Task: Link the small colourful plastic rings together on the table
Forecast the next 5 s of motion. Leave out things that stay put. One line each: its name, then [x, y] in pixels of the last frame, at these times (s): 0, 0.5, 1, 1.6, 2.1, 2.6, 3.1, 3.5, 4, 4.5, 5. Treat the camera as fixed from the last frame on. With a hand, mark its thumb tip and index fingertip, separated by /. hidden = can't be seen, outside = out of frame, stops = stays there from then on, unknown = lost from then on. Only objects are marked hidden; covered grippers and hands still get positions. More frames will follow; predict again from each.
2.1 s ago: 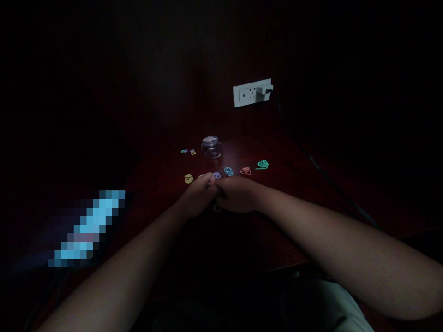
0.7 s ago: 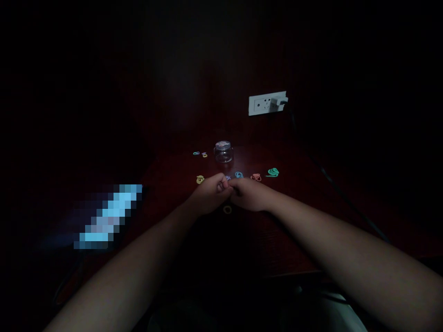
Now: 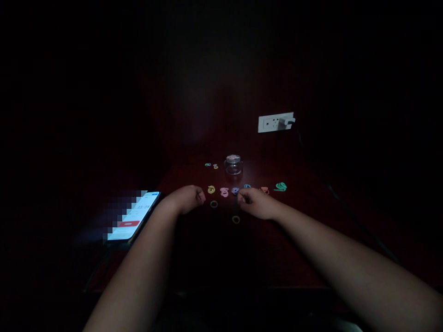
yellow plastic ring: [236, 219] [236, 219] [239, 211] [238, 203] [239, 200] [240, 205] [242, 207] [243, 205] [242, 201] [242, 196] [240, 196]
left hand: [205, 203]/[206, 204] [214, 203]/[210, 200] [225, 199]/[224, 200] [238, 205]/[234, 206] [241, 205]/[237, 207] [242, 209]/[238, 212] [245, 212]/[241, 215] [243, 210]/[240, 214] [242, 206]/[239, 209] [240, 198]/[239, 201] [239, 197]/[238, 201]
right hand: [242, 205]/[242, 206] [238, 216]/[238, 212] [239, 213]/[239, 212] [240, 205]/[241, 210] [240, 201]/[245, 207] [243, 208]/[245, 207] [246, 209]/[246, 208] [246, 209]/[248, 208] [245, 206]/[247, 206] [239, 204]/[241, 207] [238, 202]/[240, 209]

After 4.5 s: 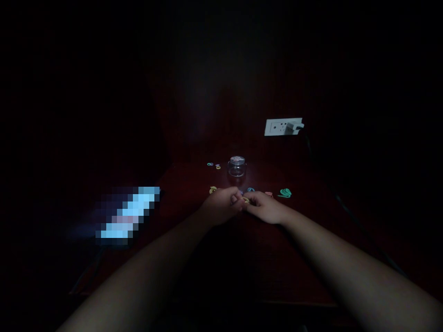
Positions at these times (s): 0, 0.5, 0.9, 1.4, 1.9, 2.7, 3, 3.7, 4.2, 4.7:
left hand: [243, 202]/[242, 205] [242, 201]/[241, 205] [242, 201]/[242, 205] [242, 202]/[242, 206] [243, 203]/[242, 207] [242, 202]/[240, 205] [240, 199]/[239, 202] [240, 194]/[239, 197] [238, 193]/[236, 194] [242, 197]/[241, 198]
right hand: [242, 208]/[244, 211] [241, 206]/[243, 214] [241, 203]/[243, 214] [241, 205]/[244, 216] [241, 206]/[244, 215] [241, 205]/[245, 209] [242, 203]/[245, 204] [243, 200]/[247, 201] [244, 197]/[248, 198] [243, 199]/[247, 203]

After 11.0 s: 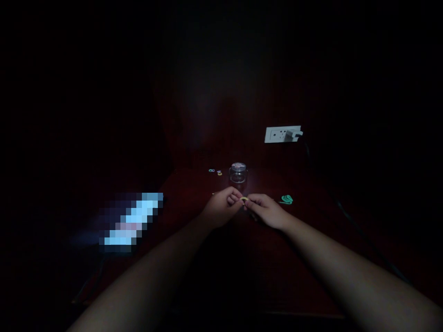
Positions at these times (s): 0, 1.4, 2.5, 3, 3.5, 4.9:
right hand: [245, 202]/[247, 211] [246, 200]/[248, 211] [245, 202]/[247, 199] [246, 202]/[247, 203] stops

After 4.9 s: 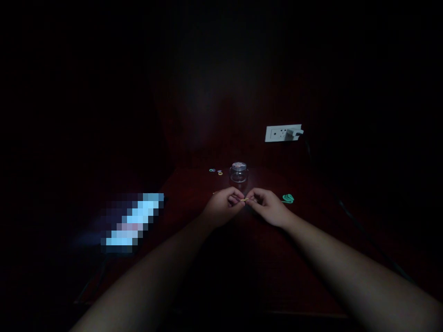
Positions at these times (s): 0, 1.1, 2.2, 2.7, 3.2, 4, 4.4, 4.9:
yellow plastic ring: [245, 200] [244, 203] [248, 209] [247, 204] [245, 200] [244, 201] [245, 202] [246, 204]
left hand: [245, 204]/[244, 200] [241, 200]/[241, 201] [250, 208]/[244, 219] [244, 208]/[244, 209] [244, 205]/[244, 204] [245, 204]/[244, 204] [245, 205]/[245, 205] [248, 208]/[245, 208]
right hand: [246, 201]/[247, 204] [245, 208]/[247, 208] [250, 209]/[256, 211] [251, 206]/[254, 207] [248, 202]/[248, 201] [245, 205]/[248, 204] stops

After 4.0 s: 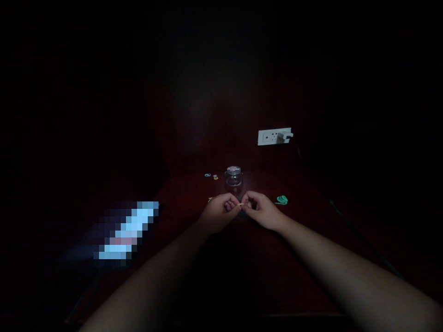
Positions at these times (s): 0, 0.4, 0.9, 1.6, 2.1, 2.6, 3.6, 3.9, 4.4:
right hand: [241, 209]/[244, 208] [241, 209]/[244, 207] [242, 211]/[245, 210] [242, 212]/[247, 212] [243, 213]/[247, 213] [243, 214]/[247, 213] [241, 213]/[247, 216] stops

